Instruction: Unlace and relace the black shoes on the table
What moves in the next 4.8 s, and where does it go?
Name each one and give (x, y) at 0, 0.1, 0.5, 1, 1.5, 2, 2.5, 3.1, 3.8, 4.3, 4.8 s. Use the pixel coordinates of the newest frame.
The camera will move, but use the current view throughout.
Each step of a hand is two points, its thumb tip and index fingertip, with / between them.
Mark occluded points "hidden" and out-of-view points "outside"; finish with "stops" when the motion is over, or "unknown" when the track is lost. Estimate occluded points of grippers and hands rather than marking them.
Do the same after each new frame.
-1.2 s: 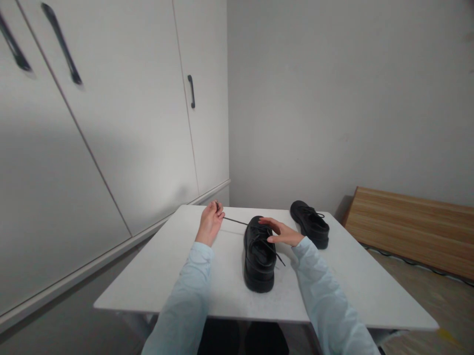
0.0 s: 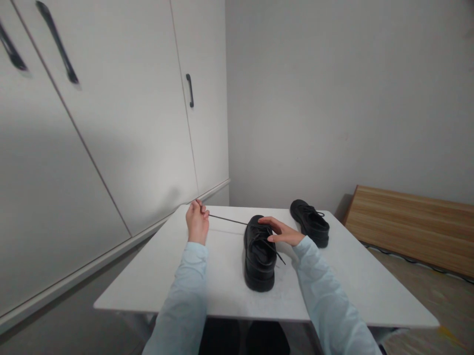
black shoelace: (250, 227) (250, 227) (257, 234) (259, 234) (259, 234) (259, 234) (258, 233) (264, 230) (269, 228) (267, 230) (267, 233)
left hand: (196, 198)/(200, 203) (206, 199)/(208, 204) (248, 221)/(249, 223) (255, 230)/(252, 229) (256, 230)/(254, 227) (256, 232)/(255, 227) (257, 231)/(257, 226) (263, 239)/(261, 221) (261, 241)/(261, 220) (261, 233)/(262, 223) (263, 230)/(262, 231)
right hand: (268, 240)/(259, 222) (268, 240)/(259, 222) (265, 229)/(260, 228) (262, 225)/(259, 232) (262, 228)/(257, 233) (259, 230)/(256, 235) (259, 232)/(258, 235) (270, 214)/(269, 218) (312, 203)/(309, 209) (286, 214)/(286, 216) (272, 227)/(276, 230)

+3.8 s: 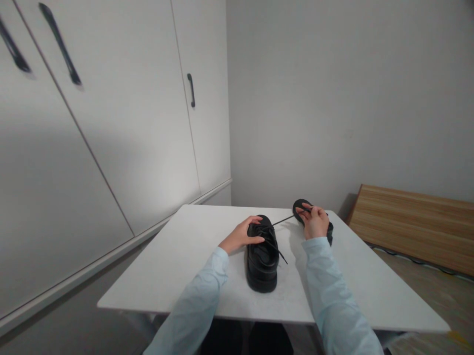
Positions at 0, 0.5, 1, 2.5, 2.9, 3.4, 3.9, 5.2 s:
black shoelace: (272, 228) (270, 230) (270, 233) (269, 235) (269, 234) (270, 235) (264, 232) (263, 235)
left hand: (264, 241)/(263, 220) (264, 234)/(265, 223) (266, 230)/(265, 231) (269, 238)/(269, 235) (270, 237)/(269, 235) (264, 228)/(264, 230) (254, 216)/(255, 220) (257, 219)/(255, 225)
right hand: (316, 203)/(313, 209) (289, 214)/(289, 216) (274, 227)/(279, 231) (267, 232)/(269, 228) (265, 233)/(268, 228) (273, 241)/(267, 214) (273, 246)/(265, 218) (272, 246)/(265, 223)

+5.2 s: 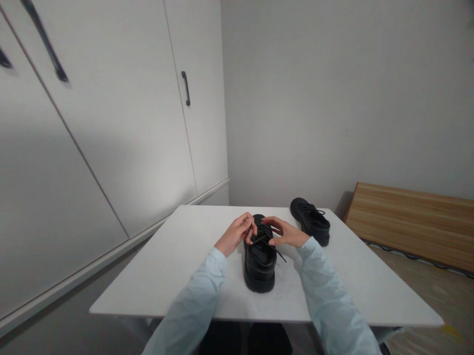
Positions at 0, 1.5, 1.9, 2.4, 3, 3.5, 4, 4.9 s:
right hand: (270, 245)/(262, 223) (267, 223)/(269, 226) (265, 224)/(269, 226) (267, 224)/(271, 226) (269, 225)/(274, 227) (268, 226)/(274, 228) (268, 221)/(271, 225) (265, 224)/(270, 228)

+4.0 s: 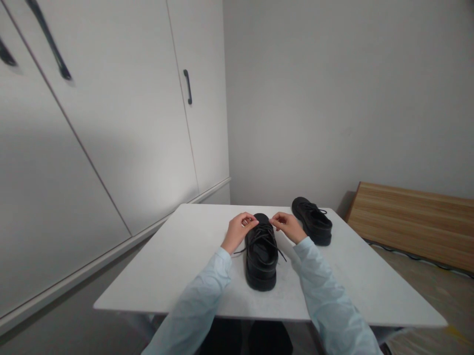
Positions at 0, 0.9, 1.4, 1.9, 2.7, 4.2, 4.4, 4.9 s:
left hand: (258, 222)/(256, 222) (258, 223)/(256, 226) (256, 220)/(252, 224) (258, 223)/(252, 221) (251, 222)/(241, 226) (263, 228)/(260, 226) (263, 228)/(260, 228) (255, 227)/(254, 230)
right hand: (269, 220)/(272, 224) (265, 223)/(271, 227) (269, 220)/(273, 226) (269, 223)/(275, 218) (274, 229)/(277, 222) (264, 225)/(268, 227) (264, 226)/(267, 228) (269, 223)/(273, 227)

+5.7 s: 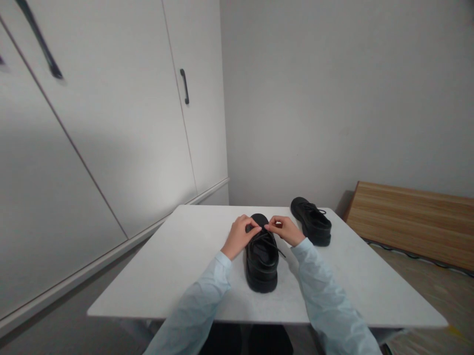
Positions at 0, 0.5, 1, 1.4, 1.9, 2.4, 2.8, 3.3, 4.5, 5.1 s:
left hand: (260, 228)/(258, 230) (257, 224)/(253, 229) (262, 228)/(257, 231) (262, 228)/(258, 233) (257, 223)/(252, 230) (252, 225)/(247, 231) (251, 227)/(247, 232) (251, 224)/(247, 228) (259, 228)/(255, 232) (263, 232)/(262, 231)
right hand: (264, 226)/(271, 229) (270, 223)/(276, 226) (269, 224)/(270, 224) (263, 222)/(270, 231) (269, 224)/(277, 230) (272, 227)/(280, 231) (273, 230)/(281, 232) (270, 222)/(278, 226) (264, 232)/(266, 232) (262, 226)/(266, 227)

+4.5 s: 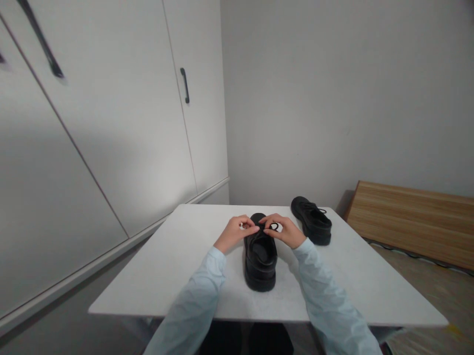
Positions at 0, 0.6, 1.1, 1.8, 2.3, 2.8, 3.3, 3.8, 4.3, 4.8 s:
left hand: (259, 227)/(256, 231) (264, 231)/(262, 230) (265, 233)/(261, 227) (265, 229)/(264, 230) (264, 229)/(262, 228) (264, 229)/(264, 228) (265, 232)/(260, 230) (258, 220)/(254, 228) (243, 209)/(246, 215) (239, 207)/(238, 216)
right hand: (264, 231)/(266, 231) (263, 225)/(266, 227) (263, 225)/(266, 226) (263, 226)/(266, 226) (263, 226)/(266, 226) (263, 228)/(267, 227) (265, 224)/(269, 225) (267, 223)/(272, 226) (277, 215)/(279, 221) (289, 205)/(288, 220)

